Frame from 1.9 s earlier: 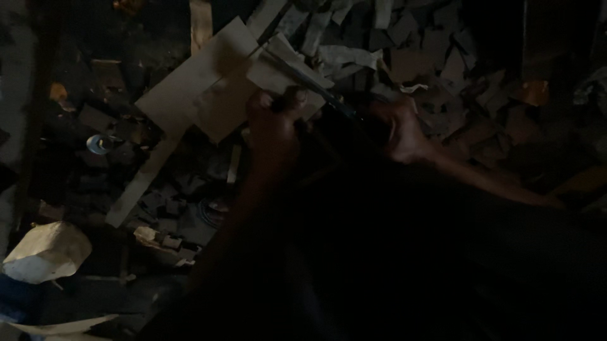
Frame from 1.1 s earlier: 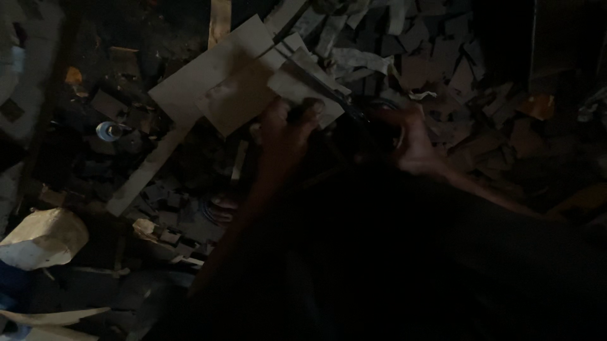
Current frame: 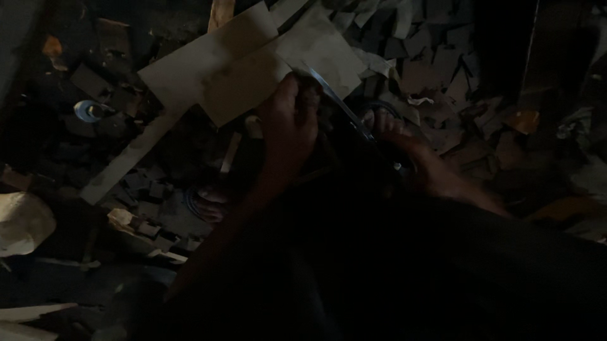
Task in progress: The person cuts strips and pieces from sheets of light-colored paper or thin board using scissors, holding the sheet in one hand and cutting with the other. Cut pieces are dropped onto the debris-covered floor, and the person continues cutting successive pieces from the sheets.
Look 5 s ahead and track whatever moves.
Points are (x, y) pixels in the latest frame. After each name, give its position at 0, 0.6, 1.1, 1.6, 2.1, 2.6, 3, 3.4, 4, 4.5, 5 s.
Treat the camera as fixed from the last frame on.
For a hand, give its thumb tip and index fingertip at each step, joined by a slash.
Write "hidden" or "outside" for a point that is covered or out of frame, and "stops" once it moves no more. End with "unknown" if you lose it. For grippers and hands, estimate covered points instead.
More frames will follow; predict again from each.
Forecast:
large metal scissors: (362, 131) (355, 127) (353, 116) (349, 110) (350, 103) (352, 101) (419, 118) (403, 55) (401, 36) (393, 64) (407, 55)
small pale sheet: (321, 53) (310, 53) (306, 41) (305, 53) (311, 57) (311, 51) (331, 23) stops
stained pale rectangular sheet: (239, 87) (239, 87) (239, 87) (239, 87) (239, 87) (239, 87) (274, 66) (343, 116) (352, 164) (348, 135) (348, 131)
left hand: (312, 85)/(312, 93) (297, 82)/(302, 99) (298, 64)/(303, 73) (302, 75)/(296, 91) (307, 80)/(300, 93) (306, 72)/(313, 94) (275, 78)/(270, 43) (324, 132)/(303, 93) (312, 175)/(335, 154) (330, 129)/(325, 116) (328, 131)/(321, 120)
right hand: (384, 173)/(388, 134) (375, 154)/(373, 125) (373, 142)/(369, 127) (375, 137)/(373, 129) (380, 128)/(377, 108) (377, 138)/(372, 103) (449, 162)/(447, 123) (395, 129)/(399, 90) (386, 97)/(394, 85) (382, 117)/(389, 96) (388, 122)/(386, 91)

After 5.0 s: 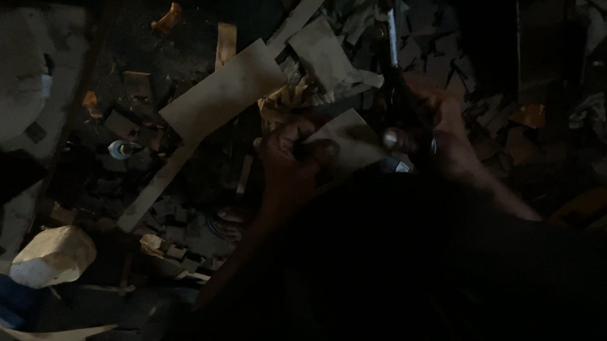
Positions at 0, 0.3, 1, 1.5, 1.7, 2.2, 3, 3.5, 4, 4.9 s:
large metal scissors: (396, 68) (387, 85) (451, 64) (385, 88) (410, 72) (383, 126) (378, 137) (367, 135) (365, 132) (366, 128)
stained pale rectangular sheet: (346, 144) (341, 139) (360, 129) (346, 136) (341, 108) (309, 77) (310, 85) (306, 85) (298, 85) (306, 97)
left hand: (329, 146)/(322, 136) (341, 146)/(330, 134) (339, 150)/(337, 146) (328, 140)/(310, 135) (341, 142)/(337, 126) (318, 94)/(313, 98) (315, 105)/(314, 114) (314, 102)/(310, 118) (307, 99)/(300, 110) (319, 112)/(307, 101)
right hand: (386, 132)/(380, 103) (376, 135)/(392, 121) (406, 116)/(421, 101) (383, 137)/(391, 120) (382, 122)/(392, 114) (408, 170)/(403, 149) (402, 179)/(397, 149) (381, 164)/(377, 138) (381, 161)/(380, 144) (389, 159)/(388, 142)

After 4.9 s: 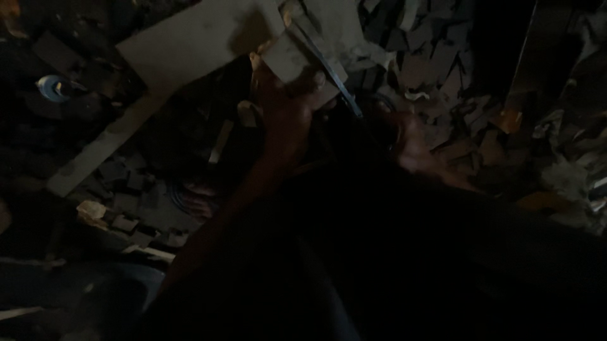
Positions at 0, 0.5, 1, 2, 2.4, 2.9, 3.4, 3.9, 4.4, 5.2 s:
large metal scissors: (355, 109) (350, 104) (357, 127) (352, 120) (343, 117) (331, 107) (334, 107) (325, 105) (394, 128) (378, 30)
stained pale rectangular sheet: (302, 63) (302, 66) (260, 36) (315, 35) (304, 36) (300, 46) (305, 52) (301, 56) outside outside
long pale rectangular sheet: (197, 42) (197, 42) (197, 42) (197, 42) (197, 42) (197, 42) (197, 42) (197, 42) (229, 22) (319, 123)
left hand: (316, 83)/(302, 68) (318, 78)/(316, 79) (275, 80)/(279, 83) (301, 73)/(299, 80) (285, 80)/(280, 74) (291, 78)/(288, 83) (302, 80)/(296, 89) (296, 86)/(290, 107) (249, 40)/(231, 9) (298, 116)/(292, 82)
right hand: (374, 144)/(374, 127) (374, 132)/(376, 113) (394, 168)/(379, 129) (372, 152)/(367, 118) (367, 139)/(362, 118) (382, 123)/(366, 119) (367, 141)/(368, 103) (353, 132)/(359, 93) (397, 170)/(391, 128) (359, 94)/(372, 70)

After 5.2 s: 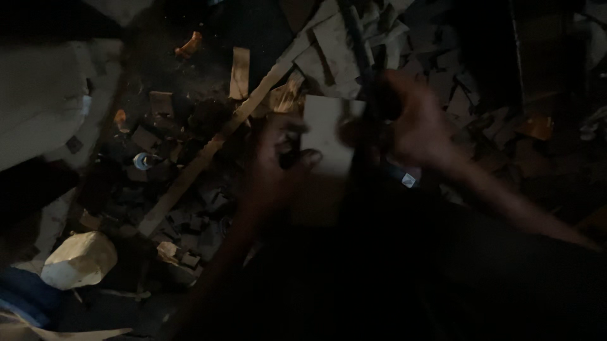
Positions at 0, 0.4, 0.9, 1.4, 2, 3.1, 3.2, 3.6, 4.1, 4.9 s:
large metal scissors: (368, 76) (399, 59) (405, 71) (401, 93) (394, 95) (422, 101) (395, 93) (393, 90) (389, 149) (380, 144)
long pale rectangular sheet: (324, 159) (355, 158) (354, 163) (352, 151) (349, 154) (356, 139) (356, 146) (336, 117) (311, 97) (307, 97)
left hand: (308, 156)/(301, 130) (344, 203)/(354, 181) (338, 183)/(337, 168) (335, 158)/(335, 143) (338, 157)/(324, 149) (340, 155)/(341, 150) (335, 154)/(336, 150) (351, 127)/(340, 111) (335, 117)/(334, 107) (327, 114)/(328, 113)
right hand: (363, 129)/(371, 108) (392, 109)/(395, 79) (385, 121)/(394, 96) (391, 155)/(398, 131) (384, 156)/(404, 138) (402, 128)/(407, 123) (388, 144)/(398, 132) (386, 143)/(389, 139) (400, 189)/(399, 179) (395, 179)/(392, 164)

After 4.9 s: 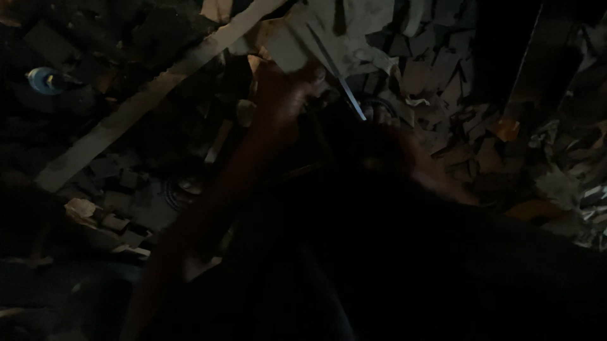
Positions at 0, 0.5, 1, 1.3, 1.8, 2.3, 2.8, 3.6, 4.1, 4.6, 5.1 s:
large metal scissors: (362, 117) (358, 117) (362, 114) (353, 112) (350, 113) (352, 118) (348, 132) (338, 122) (335, 121) (338, 114) (342, 112)
long pale rectangular sheet: (298, 44) (292, 41) (304, 52) (297, 51) (309, 70) (302, 62) (321, 44) (315, 39) (308, 37) (309, 33) (327, 40)
left hand: (318, 71)/(317, 70) (309, 62)/(303, 76) (322, 83)/(284, 53) (313, 77)/(297, 66) (324, 96)/(309, 96) (302, 92)/(305, 92) (310, 78)/(303, 99) (300, 66)/(303, 81) (292, 67)/(300, 64) (295, 63)/(289, 73) (308, 63)/(301, 81)
right hand: (373, 157)/(368, 141) (369, 142)/(372, 132) (373, 141)/(374, 130) (367, 133)/(369, 120) (370, 138)/(370, 125) (373, 144)/(370, 128) (370, 151)/(365, 133) (364, 149)/(358, 129) (364, 142)/(359, 119) (369, 138)/(365, 115) (364, 136)/(360, 115)

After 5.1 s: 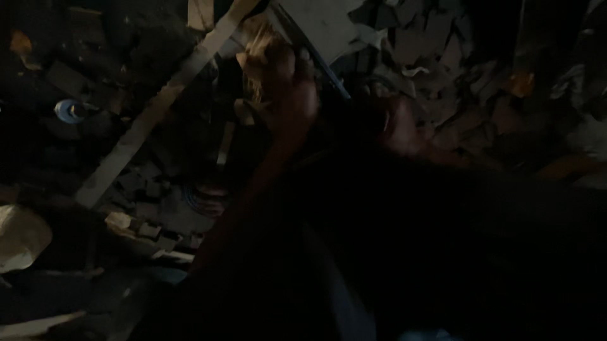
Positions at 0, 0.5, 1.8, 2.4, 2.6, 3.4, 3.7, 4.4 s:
long pale rectangular sheet: (315, 27) (307, 42) (304, 45) (305, 41) (304, 45) (297, 42) (306, 41) (309, 54)
left hand: (299, 53)/(297, 72) (278, 47)/(288, 57) (275, 55)/(279, 75) (278, 58)/(279, 78) (275, 60)/(275, 84) (290, 69)/(297, 76) (298, 70)/(294, 57) (300, 81)/(302, 101)
right hand: (371, 118)/(365, 97) (376, 113)/(364, 99) (378, 122)/(367, 106) (401, 125)/(378, 104) (396, 116)/(375, 99) (377, 137)/(365, 108) (401, 116)/(385, 113) (375, 126)/(367, 104)

